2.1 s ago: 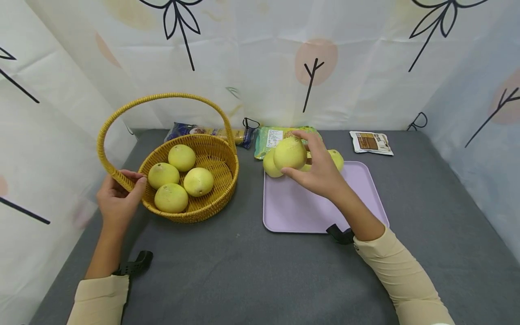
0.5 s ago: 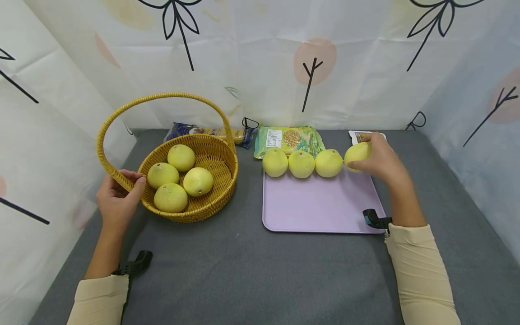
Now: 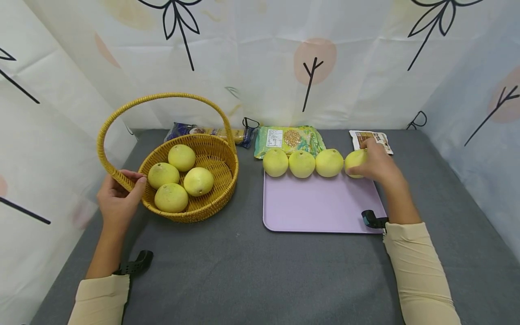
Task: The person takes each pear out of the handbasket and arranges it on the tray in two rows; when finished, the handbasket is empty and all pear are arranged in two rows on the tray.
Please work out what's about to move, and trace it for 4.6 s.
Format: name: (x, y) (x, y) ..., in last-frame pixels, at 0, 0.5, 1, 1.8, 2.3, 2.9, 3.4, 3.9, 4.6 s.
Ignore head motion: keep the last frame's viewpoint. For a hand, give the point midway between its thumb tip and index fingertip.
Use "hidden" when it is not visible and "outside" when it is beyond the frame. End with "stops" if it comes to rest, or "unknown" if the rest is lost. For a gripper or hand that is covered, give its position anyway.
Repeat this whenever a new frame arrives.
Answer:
right hand: (355, 159) (355, 158) (356, 157) (315, 137) (221, 175) (198, 188) (192, 176) stops

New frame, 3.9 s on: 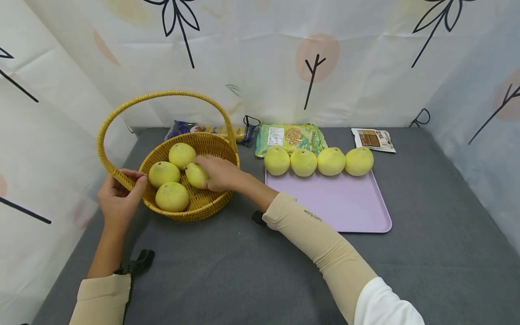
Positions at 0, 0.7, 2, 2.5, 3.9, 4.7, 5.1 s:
yellow-green pear: (198, 175) (201, 175) (204, 178) (220, 178) (277, 194) (277, 187) (277, 185)
right hand: (194, 174) (195, 176) (202, 180) (218, 180) (276, 196) (276, 186) (276, 184)

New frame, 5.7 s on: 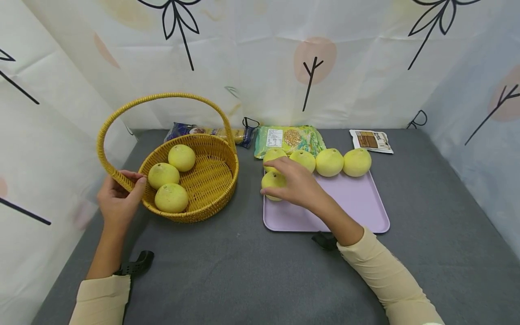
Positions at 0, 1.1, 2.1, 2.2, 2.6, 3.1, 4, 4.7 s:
yellow-green pear: (171, 199) (171, 199) (171, 197) (172, 197) (170, 198) (171, 199) (175, 197) (189, 195)
right hand: (261, 179) (176, 199) (167, 192) (169, 189) (163, 195) (161, 196) (165, 193) (179, 192)

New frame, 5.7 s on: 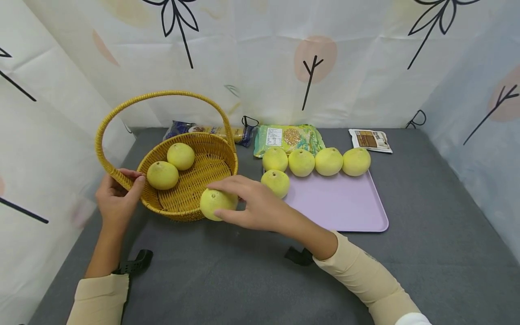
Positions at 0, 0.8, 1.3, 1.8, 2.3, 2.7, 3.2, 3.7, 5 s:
yellow-green pear: (219, 203) (257, 207) (286, 192) (302, 181) (306, 181) (305, 184) stops
right hand: (210, 202) (251, 205) (282, 188) (298, 175) (303, 174) (302, 176) (302, 177) stops

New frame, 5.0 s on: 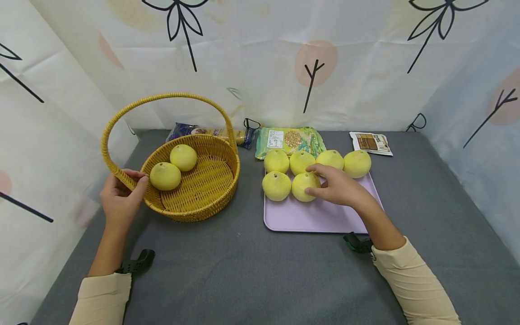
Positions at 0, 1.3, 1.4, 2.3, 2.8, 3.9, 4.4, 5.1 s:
yellow-green pear: (184, 158) (184, 158) (184, 158) (185, 160) (186, 161) (196, 171) (202, 176) (199, 180)
right hand: (305, 181) (197, 152) (193, 153) (177, 160) (182, 160) (192, 174) (198, 180) (196, 174)

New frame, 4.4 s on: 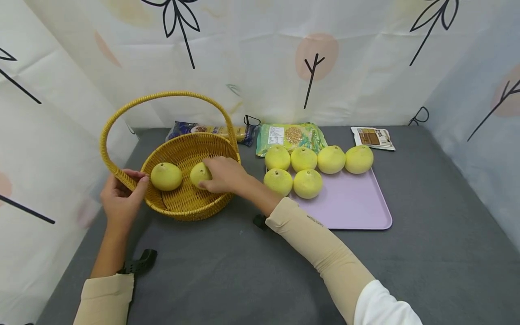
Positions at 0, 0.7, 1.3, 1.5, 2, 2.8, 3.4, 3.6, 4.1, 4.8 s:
yellow-green pear: (203, 175) (200, 179) (217, 181) (227, 175) (271, 164) (329, 162) (337, 175) (339, 179) (339, 182) (337, 183)
right hand: (199, 179) (197, 173) (215, 175) (226, 170) (272, 159) (328, 155) (338, 170) (339, 174) (338, 177) (337, 178)

